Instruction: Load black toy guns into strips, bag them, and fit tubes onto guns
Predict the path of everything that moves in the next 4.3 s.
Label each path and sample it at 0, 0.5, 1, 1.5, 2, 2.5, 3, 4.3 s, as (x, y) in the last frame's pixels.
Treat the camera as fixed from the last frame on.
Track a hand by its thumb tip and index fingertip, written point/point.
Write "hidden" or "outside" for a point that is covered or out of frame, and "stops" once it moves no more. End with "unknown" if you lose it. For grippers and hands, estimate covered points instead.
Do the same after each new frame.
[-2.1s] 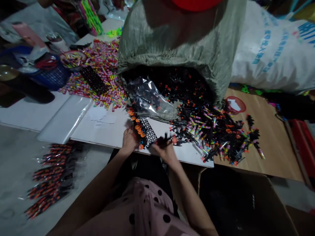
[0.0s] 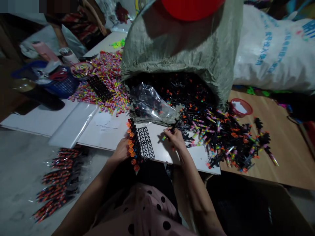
black lattice strip holding toy guns: (141, 144) (142, 147) (142, 146) (152, 148) (150, 151) (149, 150) (149, 147) (151, 146)
black toy gun: (169, 133) (150, 126) (146, 128) hidden hidden hidden hidden hidden
black toy gun: hidden hidden hidden (186, 127) (167, 133) (150, 134) hidden hidden
left hand: (135, 138)/(135, 141) (142, 115)/(142, 114) (139, 118)/(141, 119) (150, 119)/(150, 122) (152, 121)/(153, 118) (154, 117)/(150, 118) stops
right hand: (164, 129)/(167, 131) (143, 128)/(141, 126) (146, 127)/(144, 124) (188, 117)/(186, 116) (154, 133)/(154, 133) (153, 135)/(151, 133) (161, 142)/(158, 142) (167, 134)/(164, 130)

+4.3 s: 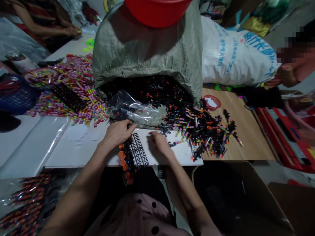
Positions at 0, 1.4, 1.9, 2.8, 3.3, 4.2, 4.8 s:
black lattice strip holding toy guns: (134, 152) (133, 150) (133, 152) (132, 152) (130, 152) (131, 150) (125, 153)
black toy gun: (173, 144) (173, 144) (173, 144) (173, 144) (143, 143) hidden hidden
black toy gun: hidden (163, 129) (164, 130) (142, 147) hidden hidden hidden
black toy gun: hidden hidden hidden hidden hidden (173, 120) (144, 147)
left hand: (134, 123)/(131, 125) (131, 121)/(129, 123) (140, 127)/(133, 133) (140, 127)/(135, 122) (140, 132)/(139, 131) (137, 133)/(139, 129) (140, 137)/(139, 138)
right hand: (150, 136)/(147, 133) (172, 127)/(169, 126) (172, 127)/(169, 126) (144, 146)/(141, 143) (142, 148)/(142, 146) (180, 120)/(176, 119) (134, 149)/(134, 147)

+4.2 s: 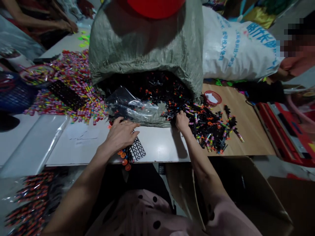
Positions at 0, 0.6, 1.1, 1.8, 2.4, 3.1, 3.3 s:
black lattice strip holding toy guns: (132, 147) (126, 150) (130, 147) (126, 145) (126, 149) (129, 143) (125, 147)
black toy gun: (174, 118) (144, 145) hidden hidden hidden hidden hidden
black toy gun: hidden hidden hidden (149, 136) (151, 147) (136, 149) hidden
left hand: (137, 130)/(139, 127) (141, 135)/(140, 136) (141, 133)/(140, 130) (140, 131)/(139, 127) (137, 133)/(137, 136) (144, 143)/(140, 134) (139, 139)/(137, 134)
right hand: (181, 118)/(177, 116) (135, 147)/(135, 145) (160, 137)/(157, 139) (155, 146)/(154, 139) (136, 149)/(135, 147) (133, 152)/(132, 150) (140, 148)/(135, 147)

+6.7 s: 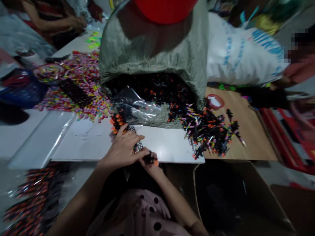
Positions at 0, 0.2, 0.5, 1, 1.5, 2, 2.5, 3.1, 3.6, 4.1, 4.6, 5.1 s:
black lattice strip holding toy guns: (129, 138) (132, 135) (140, 142) (151, 150) (150, 152) (149, 150) (148, 149) (148, 151) (148, 149) (146, 147) (146, 150) (147, 150)
black toy gun: hidden hidden hidden (164, 126) (166, 135) (159, 129) hidden hidden hidden hidden hidden hidden
black toy gun: hidden hidden hidden hidden hidden (176, 138) (169, 136) (170, 133) hidden hidden hidden hidden
black toy gun: hidden hidden hidden hidden hidden hidden hidden hidden hidden (183, 105) (170, 135) (153, 139)
left hand: (150, 148)/(146, 138) (148, 151)/(147, 140) (152, 159)/(157, 153) (160, 120)/(154, 118) (159, 123)/(153, 125) (162, 118)/(156, 116) (159, 118)/(154, 116) (149, 125)/(158, 120) (161, 119)/(159, 115) (158, 118)/(155, 115) (160, 117)/(155, 116) (161, 120)/(156, 115)

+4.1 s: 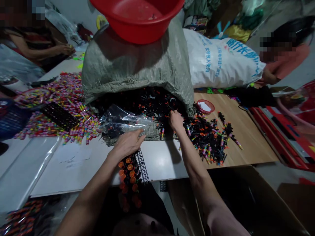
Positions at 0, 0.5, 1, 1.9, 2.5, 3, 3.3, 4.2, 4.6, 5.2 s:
black lattice strip holding toy guns: (133, 170) (134, 174) (134, 174) (133, 175) (132, 174) (132, 174) (128, 173) (128, 171) (123, 170) (126, 169)
black toy gun: (171, 117) (160, 151) (144, 156) hidden hidden hidden hidden hidden hidden hidden
black toy gun: hidden hidden hidden hidden (165, 131) (153, 152) (136, 157) hidden hidden hidden
black toy gun: hidden hidden hidden hidden hidden hidden hidden (159, 157) (138, 166) hidden
left hand: (144, 136)/(142, 132) (145, 134)/(142, 133) (146, 138)/(142, 132) (142, 136)/(140, 132) (142, 135)/(138, 131) (138, 145)/(142, 139) (139, 142)/(141, 138) (143, 151)/(140, 153) (141, 152)/(142, 146) (138, 149)/(141, 145)
right hand: (167, 121)/(166, 119) (145, 154)/(144, 154) (147, 151)/(146, 149) (139, 157)/(140, 158) (169, 135)/(169, 130) (140, 157)/(143, 159) (139, 158)/(137, 159) (140, 161)/(141, 161) (140, 163)/(137, 160) (143, 160)/(145, 159)

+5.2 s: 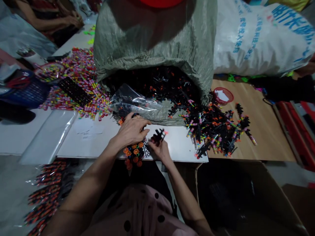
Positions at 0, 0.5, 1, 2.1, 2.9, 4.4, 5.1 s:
black lattice strip holding toy guns: (136, 146) (133, 146) (136, 147) (133, 139) (131, 139) (131, 136) (129, 135)
black toy gun: (158, 137) (142, 147) hidden hidden hidden hidden hidden
black toy gun: hidden hidden hidden (185, 111) (155, 142) hidden hidden
black toy gun: hidden hidden hidden hidden hidden (163, 142) (142, 142)
left hand: (148, 129)/(151, 126) (148, 126)/(150, 122) (152, 141)/(149, 142) (149, 131)/(144, 134) (145, 130)/(148, 131) (145, 130)/(148, 129) (146, 129)/(147, 128)
right hand: (151, 140)/(153, 140) (146, 145)/(144, 144) (176, 111)/(173, 110) (187, 102)/(185, 101) (144, 142)/(144, 140) (147, 145)/(145, 143) (180, 134)/(181, 131)

